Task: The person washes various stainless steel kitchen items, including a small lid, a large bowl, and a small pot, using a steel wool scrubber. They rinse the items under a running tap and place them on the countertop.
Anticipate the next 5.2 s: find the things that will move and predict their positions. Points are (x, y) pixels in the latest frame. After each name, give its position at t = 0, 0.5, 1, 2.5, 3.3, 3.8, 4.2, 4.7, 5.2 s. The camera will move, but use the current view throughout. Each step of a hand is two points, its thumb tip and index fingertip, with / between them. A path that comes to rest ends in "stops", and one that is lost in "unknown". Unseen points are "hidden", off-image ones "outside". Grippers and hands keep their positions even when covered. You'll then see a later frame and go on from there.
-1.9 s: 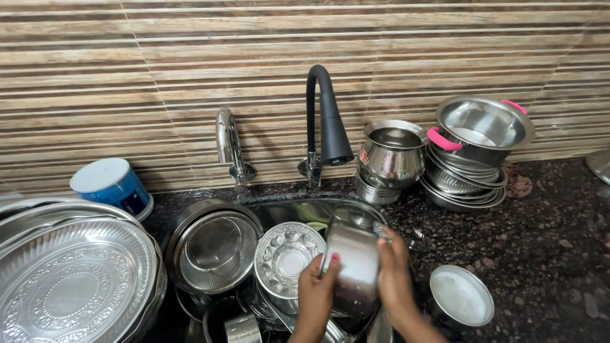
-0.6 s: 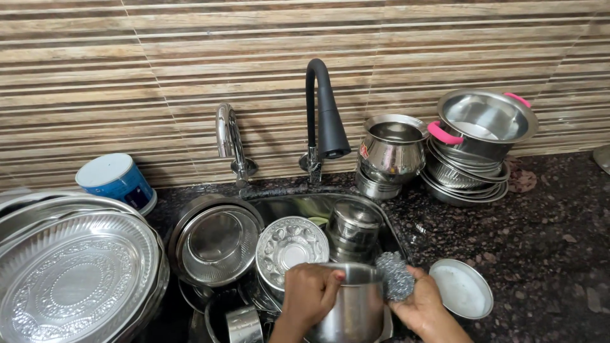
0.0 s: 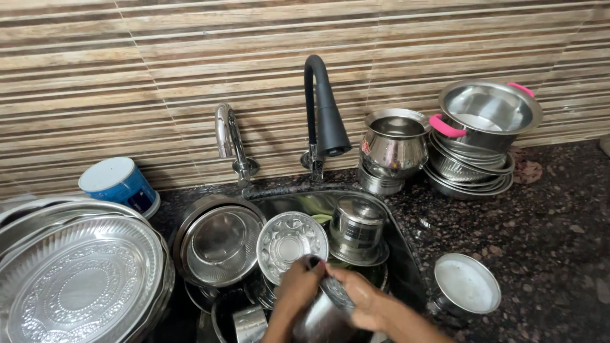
plain steel pot: (324, 313) (340, 297) (346, 299) (355, 295) (360, 292) (346, 299) (344, 296) (339, 284) (328, 267)
steel wool scrubber: (335, 291) (347, 287) (357, 283) (354, 259) (322, 311) (341, 263) hidden hidden hidden
left hand: (323, 261)/(312, 259) (324, 262)/(332, 255) (329, 256)/(336, 252) (315, 242)/(342, 251) (313, 242)/(348, 244) (321, 273)/(336, 251) (323, 267)/(333, 251) (315, 262)/(325, 242) (310, 259)/(327, 242)
right hand: (323, 291)/(321, 295) (350, 302)/(347, 297) (345, 313)/(338, 298) (364, 262)/(355, 258) (325, 299)/(318, 291) (353, 291)/(348, 287) (338, 299)/(332, 286) (333, 310)/(333, 307) (343, 284)/(335, 267)

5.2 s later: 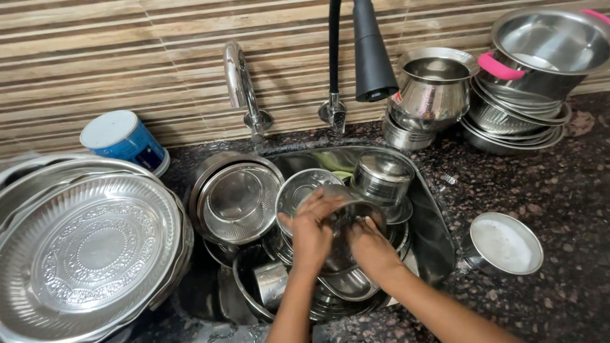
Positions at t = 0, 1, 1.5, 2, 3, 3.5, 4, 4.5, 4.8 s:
plain steel pot: (345, 232) (339, 226) (356, 229) (358, 229) (373, 255) (342, 197) (546, 186) (598, 159) (542, 167)
steel wool scrubber: hidden hidden hidden hidden (378, 213) (374, 244) (372, 227) (366, 226) (360, 221)
left hand: (325, 223)/(344, 205) (314, 215)/(323, 190) (331, 215)/(333, 194) (331, 216)/(332, 195) (323, 202)/(321, 222) (294, 196)/(315, 181) (512, 209)/(516, 196) (549, 186)/(553, 180) (512, 182)/(516, 172)
right hand: (358, 246)/(349, 229) (347, 255)/(343, 248) (331, 242)/(327, 225) (324, 243)/(320, 226) (365, 226)/(370, 228) (408, 202)/(363, 212) (383, 262)/(373, 252) (377, 272)/(369, 262) (376, 234)/(370, 226)

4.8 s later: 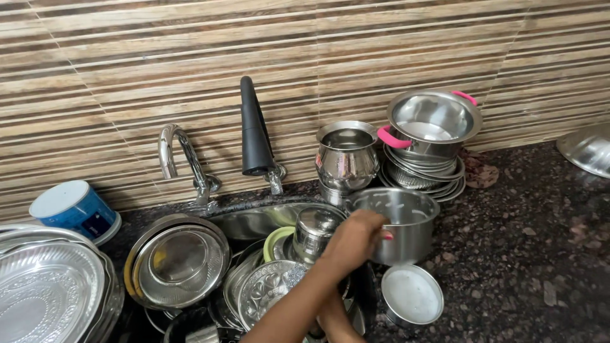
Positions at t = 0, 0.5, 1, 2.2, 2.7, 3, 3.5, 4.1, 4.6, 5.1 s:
steel wool scrubber: (296, 275) (323, 271) (371, 263) (307, 300) (309, 256) (290, 284) (308, 261) (297, 272) (288, 280) (288, 280)
heart-embossed steel bowl: (274, 295) (274, 295) (296, 316) (310, 279) (307, 285) (307, 265) (283, 269) (302, 276) (307, 296) (299, 270)
left hand: (384, 237)/(388, 228) (355, 266)/(359, 222) outside/(289, 342) (262, 264)/(292, 262) (253, 266)/(295, 261) (242, 269)/(289, 260) (235, 274)/(260, 255) (252, 268)/(281, 261) (258, 275)/(293, 275) (240, 274)/(283, 263)
right hand: (310, 288)/(308, 280) (319, 279)/(321, 266) (368, 272)/(370, 251) (306, 336)/(305, 308) (314, 265)/(304, 248) (295, 312)/(281, 298) (306, 275)/(305, 253) (328, 242)/(323, 235) (288, 279)/(284, 269) (280, 310)/(267, 286)

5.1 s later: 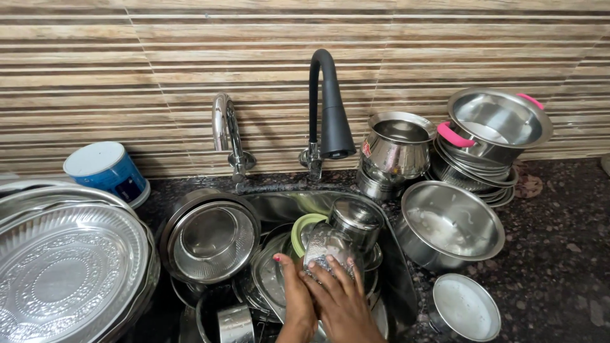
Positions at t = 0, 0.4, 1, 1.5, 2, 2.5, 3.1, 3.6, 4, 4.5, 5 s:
steel wool scrubber: (329, 267) (333, 265) (338, 263) (343, 261) (366, 269) (391, 278) (347, 275) (353, 295) (349, 301) (325, 295) hidden
heart-embossed steel bowl: (332, 257) (350, 265) (347, 267) (345, 267) (344, 250) (344, 268) (347, 275) (348, 274) (351, 277) (349, 276) (333, 273)
left hand: (280, 256)/(320, 249) (310, 254)/(336, 258) (350, 274)/(349, 288) (303, 257)/(335, 259) (332, 270)/(344, 279) (306, 251)/(297, 243) (320, 257)/(318, 242) (327, 259)/(333, 241) (328, 261)/(334, 240) (322, 257)/(323, 237) (308, 257)/(306, 238)
right hand: (319, 295)/(308, 270) (385, 232)/(372, 225) (385, 251)/(369, 250) (341, 282)/(337, 259) (373, 259)/(354, 259) (390, 256)/(381, 250) (339, 291)/(342, 261) (330, 304)/(339, 295) (331, 302)/(336, 290) (324, 312)/(323, 289) (329, 334)/(317, 305)

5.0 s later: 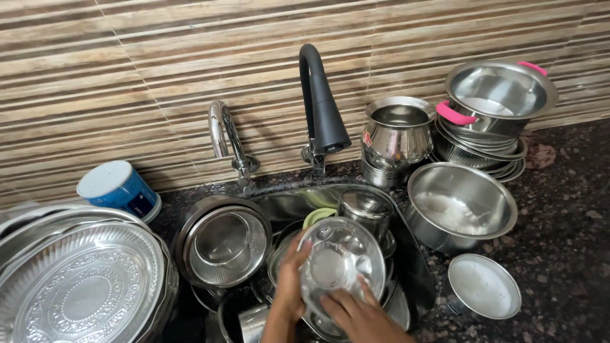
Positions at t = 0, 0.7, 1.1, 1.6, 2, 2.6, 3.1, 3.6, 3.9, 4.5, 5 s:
steel wool scrubber: hidden hidden (351, 250) (336, 263) (392, 245) (479, 217) (498, 262) (472, 299) (475, 290) (325, 284) (323, 237)
heart-embossed steel bowl: (341, 263) (359, 256) (353, 289) (361, 262) (331, 253) (463, 202) stops
round steel lid with knob: hidden hidden hidden hidden hidden (360, 249) (368, 242) (373, 254) (339, 263) (331, 244) (323, 259)
small cylindrical steel container: (364, 209) (364, 209) (364, 209) (364, 209) (364, 209) (364, 209) (364, 209) (384, 220) (364, 205) (358, 216) (358, 216)
left hand: (312, 248)/(310, 230) (335, 255)/(321, 219) (332, 267)/(340, 240) (320, 248)/(322, 229) (291, 238)/(300, 225) (291, 246)/(300, 246) (357, 249)/(353, 243) (362, 270)/(366, 263) (324, 251)/(322, 253) (278, 238)/(311, 233) (282, 245)/(316, 242)
right hand: (343, 323)/(328, 295) (333, 309)/(332, 273) (375, 285)/(351, 259) (328, 283)/(330, 251) (342, 313)/(329, 289) (468, 222)/(482, 198) (491, 262)/(494, 246) (498, 319)/(461, 289) (474, 297)/(460, 272) (324, 305)/(321, 270) (319, 258)/(313, 233)

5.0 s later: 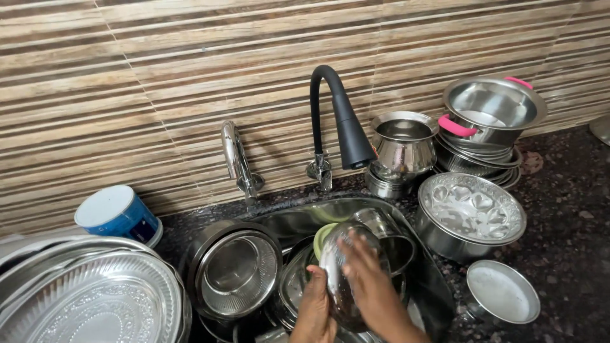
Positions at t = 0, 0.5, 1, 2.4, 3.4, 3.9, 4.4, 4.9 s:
steel wool scrubber: (347, 252) (381, 248) (386, 242) (438, 259) (379, 281) (360, 286) (338, 287) (361, 288)
round steel lid with knob: (353, 274) (370, 286) (387, 285) (382, 258) (365, 259) (389, 264) (365, 261) (365, 262)
left hand: (306, 264)/(338, 258) (308, 264)/(347, 260) (329, 267)/(350, 262) (304, 251)/(343, 243) (321, 259)/(339, 247) (326, 255)/(357, 253) (314, 256)/(345, 253) (313, 259)/(343, 250)
right hand: (345, 274)/(336, 248) (380, 263)/(369, 245) (385, 252)/(377, 235) (444, 240)/(431, 241) (380, 293)/(367, 270) (365, 306)/(348, 291) (356, 301)/(347, 272) (363, 302)/(359, 269)

